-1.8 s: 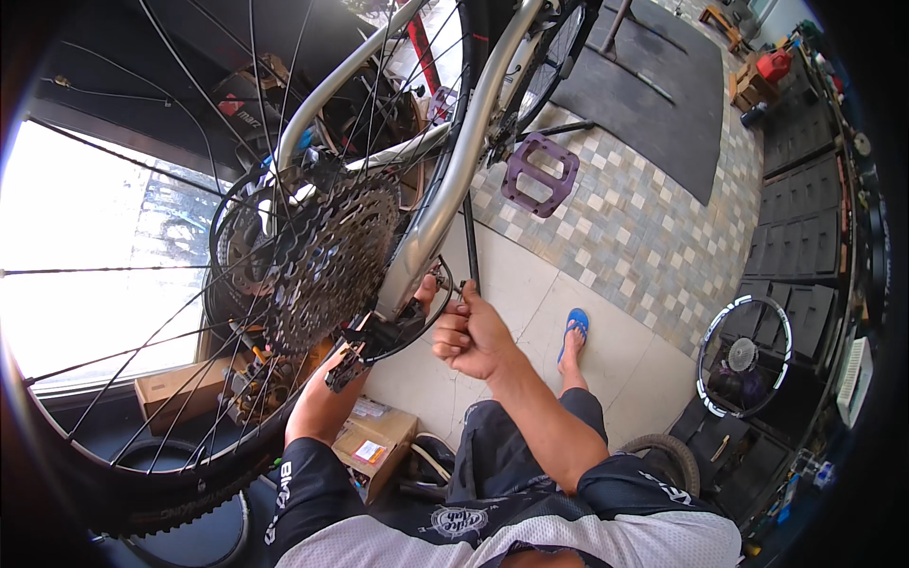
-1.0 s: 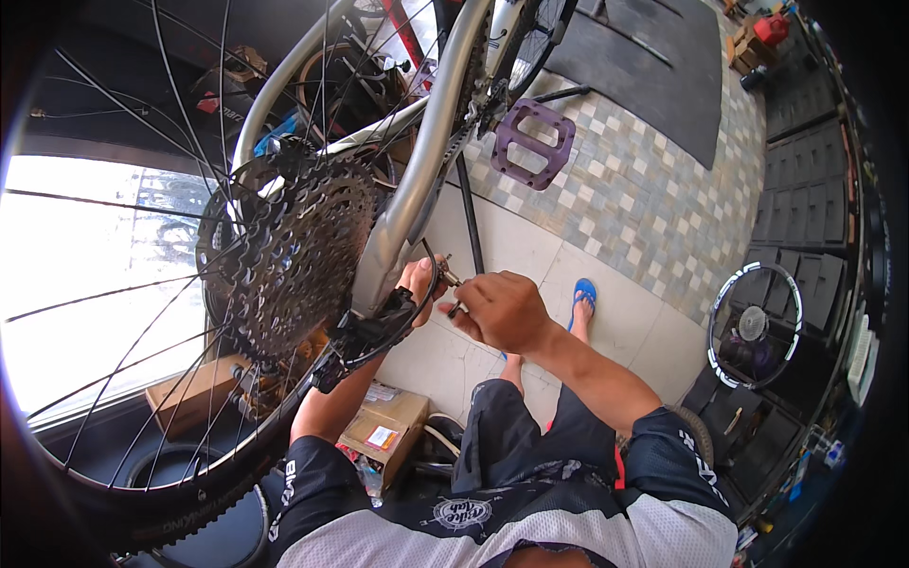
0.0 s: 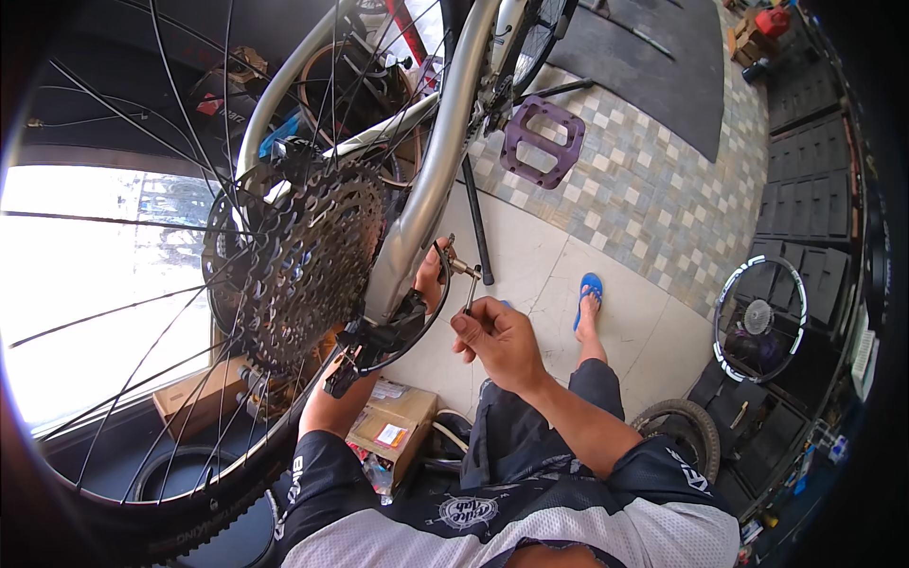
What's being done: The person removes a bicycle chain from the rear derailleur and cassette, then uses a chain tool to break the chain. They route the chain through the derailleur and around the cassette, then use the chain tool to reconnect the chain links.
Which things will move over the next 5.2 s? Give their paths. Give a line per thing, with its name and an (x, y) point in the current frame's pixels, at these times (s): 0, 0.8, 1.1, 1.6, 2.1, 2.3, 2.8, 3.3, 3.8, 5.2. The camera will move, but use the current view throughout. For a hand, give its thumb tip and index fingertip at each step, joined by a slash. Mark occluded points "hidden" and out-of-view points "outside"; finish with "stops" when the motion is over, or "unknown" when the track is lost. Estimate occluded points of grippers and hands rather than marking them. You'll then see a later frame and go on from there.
metal chain breaker tool: (459, 266) (460, 265) (468, 278) (461, 263) (468, 264) (474, 274) (472, 280) stops
bicycle chain: (446, 247) (447, 246) (457, 257) (448, 245) (457, 250) (462, 256) (463, 262) (466, 267) (375, 361) (381, 356)
left hand: (430, 245)/(447, 261) (424, 241)/(453, 246) (441, 254)/(462, 269) (428, 238)/(450, 254) (441, 238)/(463, 254) (453, 243)/(465, 271) (453, 261)/(458, 281) (455, 270)/(461, 286) (447, 258)/(466, 277) (445, 258)/(462, 278)
right hand: (458, 317)/(459, 332) (459, 319)/(456, 321) (500, 242)/(502, 251) (450, 318)/(443, 325) (455, 320)/(479, 293) (499, 267)/(497, 270) (480, 285)/(483, 275) (492, 288)/(472, 310) (470, 301)/(486, 284) (494, 333)/(480, 290)

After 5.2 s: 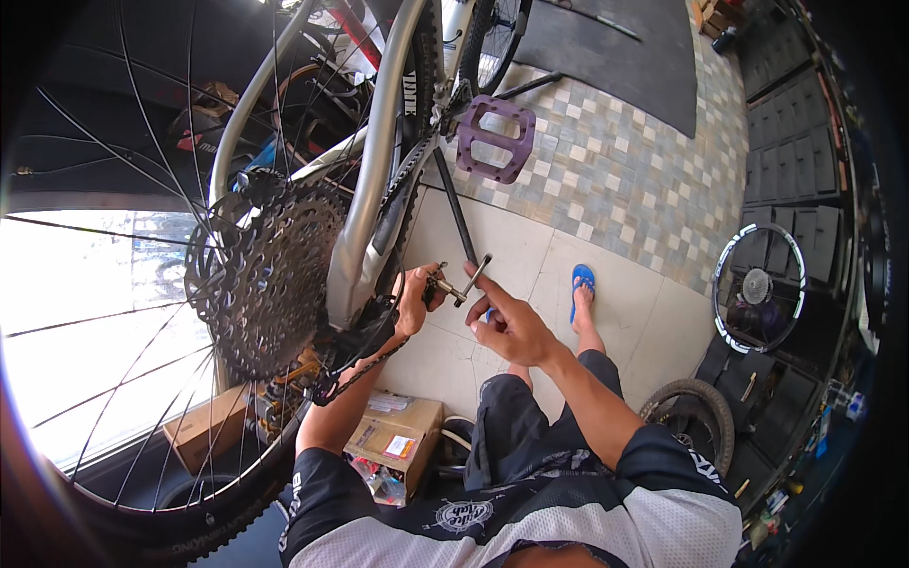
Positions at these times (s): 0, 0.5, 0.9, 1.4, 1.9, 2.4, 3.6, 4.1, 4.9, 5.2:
metal chain breaker tool: (449, 290) (450, 288) (466, 280) (458, 329) (487, 289) (637, 324) hidden hidden hidden hidden
bicycle chain: (369, 365) (369, 366) (378, 362) (391, 352) (380, 352) (347, 333) hidden (320, 311) stops
left hand: (421, 264)/(443, 282) (424, 264)/(445, 281) (446, 272)/(454, 288) (431, 246)/(438, 264) (465, 298)/(459, 320) (380, 322)/(411, 319) (688, 325)/(671, 320) (636, 287)/(618, 302) (458, 129)/(453, 130) (421, 126)/(413, 124)
right hand: (475, 332)/(458, 292) (468, 340)/(458, 290) (466, 280)/(464, 282) (457, 321)/(464, 322) (491, 292)/(496, 288) (637, 329)/(637, 325) (792, 454)/(792, 459) (770, 275)/(767, 254) (573, 145)/(570, 138) (549, 170)/(559, 144)

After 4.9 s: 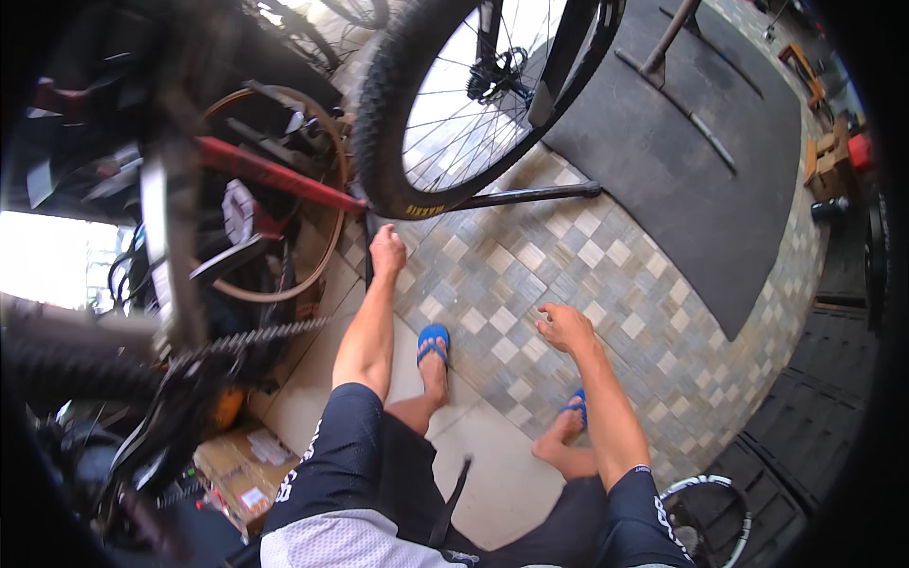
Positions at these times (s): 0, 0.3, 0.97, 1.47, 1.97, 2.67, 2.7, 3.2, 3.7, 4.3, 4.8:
bicycle chain: (263, 335) (263, 335) (263, 335) (263, 335) (263, 335) (263, 335) (263, 335) (263, 335) (207, 483) (206, 488) (216, 491)
left hand: (399, 232)/(397, 227) (382, 191)/(376, 184) (380, 185)/(378, 184) (401, 257)/(402, 255) (517, 380)/(520, 382) (326, 521)/(350, 516) (325, 525)/(342, 517) (227, 476)/(220, 475) (228, 493)/(232, 490) (231, 498)/(233, 495) (237, 494)/(233, 492)
right hand: (541, 327)/(548, 307) (514, 317)/(545, 286) (508, 320)/(545, 286) (541, 309)/(551, 307) (532, 402)/(523, 377) (333, 524)/(341, 518) (325, 525)/(334, 519) (233, 500)/(238, 494) (250, 497)/(253, 491) (249, 500)/(250, 494) (246, 499)/(245, 492)

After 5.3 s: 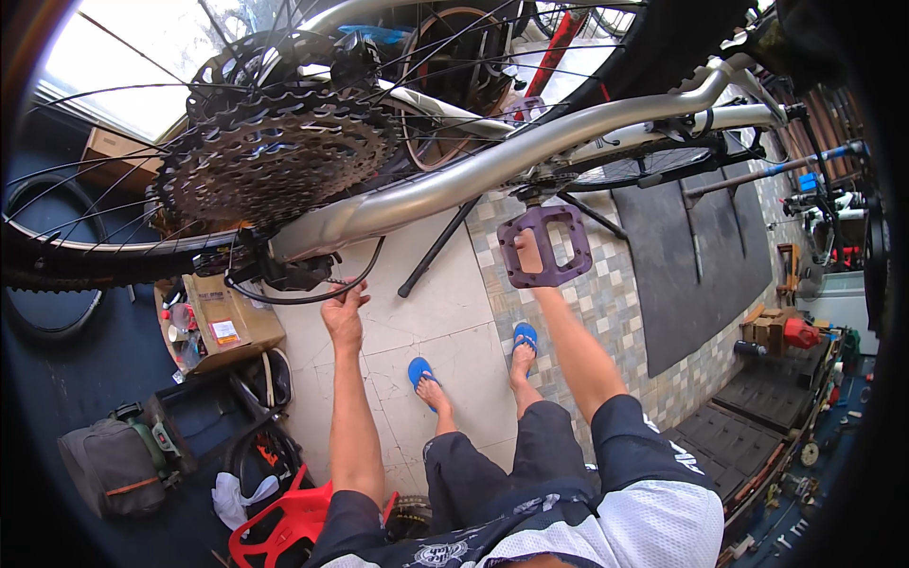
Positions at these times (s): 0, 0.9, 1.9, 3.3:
bicycle chain: (338, 281) (488, 236) (506, 212) (461, 186)
left hand: (358, 285)/(354, 280) (434, 283)/(424, 266) (440, 264)/(438, 262) (367, 264)/(358, 262)
right hand: (502, 246)/(508, 234) (467, 245)/(466, 238) (455, 261)/(447, 249) (431, 230)/(425, 226)

